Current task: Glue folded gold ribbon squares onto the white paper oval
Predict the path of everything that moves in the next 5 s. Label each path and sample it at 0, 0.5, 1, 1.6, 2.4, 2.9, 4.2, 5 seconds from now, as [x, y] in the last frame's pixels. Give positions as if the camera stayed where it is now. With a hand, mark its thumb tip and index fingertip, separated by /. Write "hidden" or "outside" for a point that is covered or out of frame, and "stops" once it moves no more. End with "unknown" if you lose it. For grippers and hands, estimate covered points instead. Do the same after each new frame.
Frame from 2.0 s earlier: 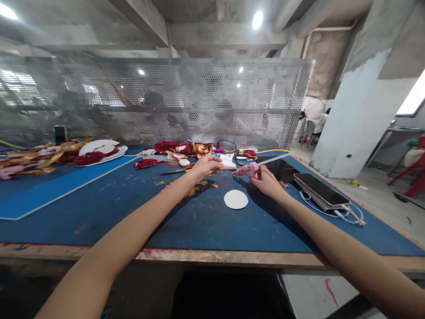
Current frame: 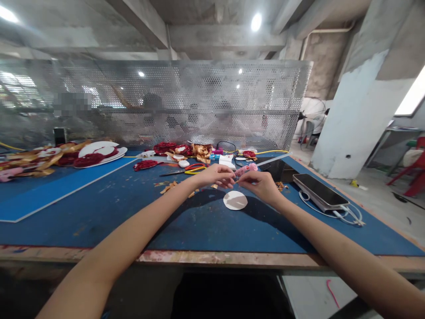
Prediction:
left hand: [235, 179]/[235, 179] [241, 173]/[237, 166] [243, 177]/[240, 170] [242, 176]/[240, 173] [241, 176]/[239, 174] [241, 176]/[238, 169] [240, 182]/[238, 174] [240, 186]/[240, 189]
right hand: [239, 184]/[238, 186] [250, 170]/[247, 170] [246, 174]/[244, 172] [245, 176]/[242, 176] [245, 176]/[242, 177] [244, 176]/[242, 177] [245, 184]/[248, 184] [244, 187]/[249, 183]

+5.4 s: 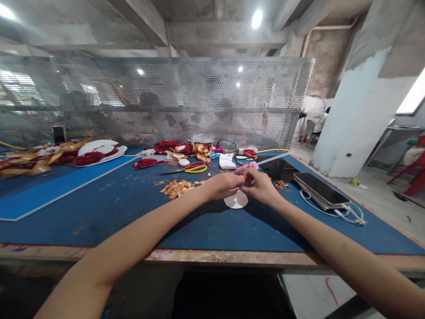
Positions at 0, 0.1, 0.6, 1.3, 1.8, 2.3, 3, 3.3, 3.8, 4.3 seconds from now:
left hand: [237, 189]/[240, 189] [237, 190]/[239, 190] [236, 190]/[236, 185] [236, 182]/[232, 177] [240, 187]/[238, 182] [240, 187]/[239, 184] [236, 195]/[236, 195] stops
right hand: [243, 187]/[246, 183] [242, 187]/[246, 183] [240, 188]/[244, 182] [240, 187]/[244, 188] [238, 184]/[241, 186] [241, 186]/[243, 189] [255, 167]/[258, 170] [278, 152]/[279, 154] [305, 139]/[304, 143] [297, 142]/[296, 141]

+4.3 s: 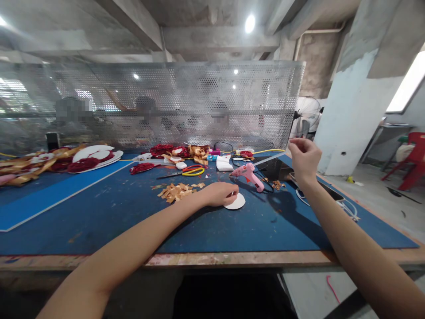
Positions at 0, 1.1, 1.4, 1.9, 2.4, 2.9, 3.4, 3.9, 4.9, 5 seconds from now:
pink hot glue gun: [245, 171] [245, 171] [245, 171] [244, 160] [240, 166] [243, 173] [243, 173] [243, 173] [255, 150] [255, 151]
left hand: [234, 197]/[233, 199] [234, 197]/[233, 199] [234, 197]/[234, 199] [234, 174]/[233, 173] [236, 170]/[235, 162] [239, 175]/[240, 170] [239, 175]/[239, 171] [238, 174]/[241, 170] [251, 216]/[257, 170] [248, 217]/[259, 173]
right hand: [291, 143]/[290, 142] [264, 159]/[268, 161] [253, 171]/[257, 168] [249, 170]/[247, 165] [246, 174]/[243, 169] [244, 176]/[240, 169] [249, 174]/[243, 167] [250, 171]/[246, 168] [258, 165]/[258, 160] [259, 165]/[258, 159]

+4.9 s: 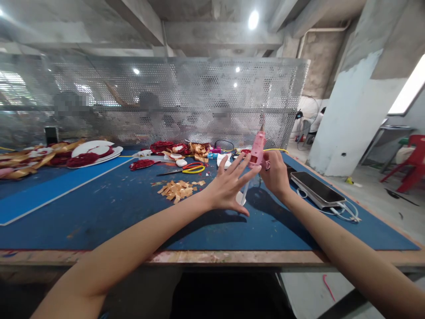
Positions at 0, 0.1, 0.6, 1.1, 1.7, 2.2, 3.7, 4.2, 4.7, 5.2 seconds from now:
pink hot glue gun: [258, 148] [258, 149] [256, 149] [255, 150] [254, 150] [252, 154] [247, 159] [250, 159] [249, 162] [247, 167]
right hand: [259, 164]/[260, 158] [260, 164]/[260, 158] [261, 165]/[260, 159] [261, 165]/[260, 159] [261, 165]/[260, 161] [255, 166]/[256, 163] [253, 166]/[252, 165] [256, 167]/[254, 166] [254, 168]/[254, 168] [254, 172]/[254, 172]

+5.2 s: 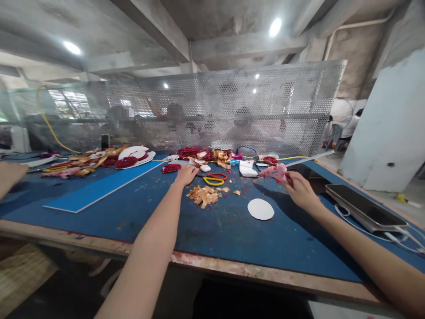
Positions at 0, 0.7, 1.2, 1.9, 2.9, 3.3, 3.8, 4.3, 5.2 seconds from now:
pink hot glue gun: [275, 172] [270, 174] [270, 175] [275, 174] [281, 179] [282, 177] [283, 175] [283, 179] [277, 185]
left hand: [198, 167]/[197, 168] [225, 184]/[226, 186] [239, 191]/[236, 192] [241, 184]/[238, 181] [245, 186]/[246, 187] [242, 196]/[247, 198] [243, 197]/[242, 199] [241, 179]/[242, 182] [246, 184]/[248, 186]
right hand: [282, 178]/[282, 178] [277, 181]/[276, 179] [278, 180]/[276, 178] [276, 181]/[279, 182] [278, 185]/[277, 185] [279, 185]/[278, 183] [279, 183]/[281, 183] [279, 185]/[283, 187] [279, 187]/[278, 188]

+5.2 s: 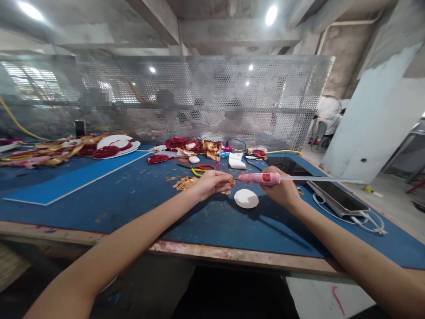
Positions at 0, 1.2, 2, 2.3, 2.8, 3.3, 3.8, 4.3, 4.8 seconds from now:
pink hot glue gun: [262, 178] [261, 179] [260, 179] [259, 180] [259, 180] [261, 167] [256, 169] stops
folded gold ribbon square: [232, 182] [233, 181] [232, 182] [231, 182] [228, 180] [229, 177] [237, 186] [241, 194] [242, 197]
left hand: [232, 178]/[234, 180] [231, 178]/[233, 179] [233, 177]/[234, 179] [233, 178]/[233, 179] [229, 175]/[230, 175] [228, 171]/[230, 173] [237, 181]/[239, 183] [244, 190]/[245, 192] [246, 194]/[246, 195]
right hand: [263, 180]/[263, 181] [265, 182]/[264, 183] [266, 182]/[266, 183] [265, 182]/[263, 183] [266, 183]/[263, 184] [258, 177]/[260, 179] [261, 180]/[269, 179] [247, 194]/[243, 191] [245, 198]/[243, 199]

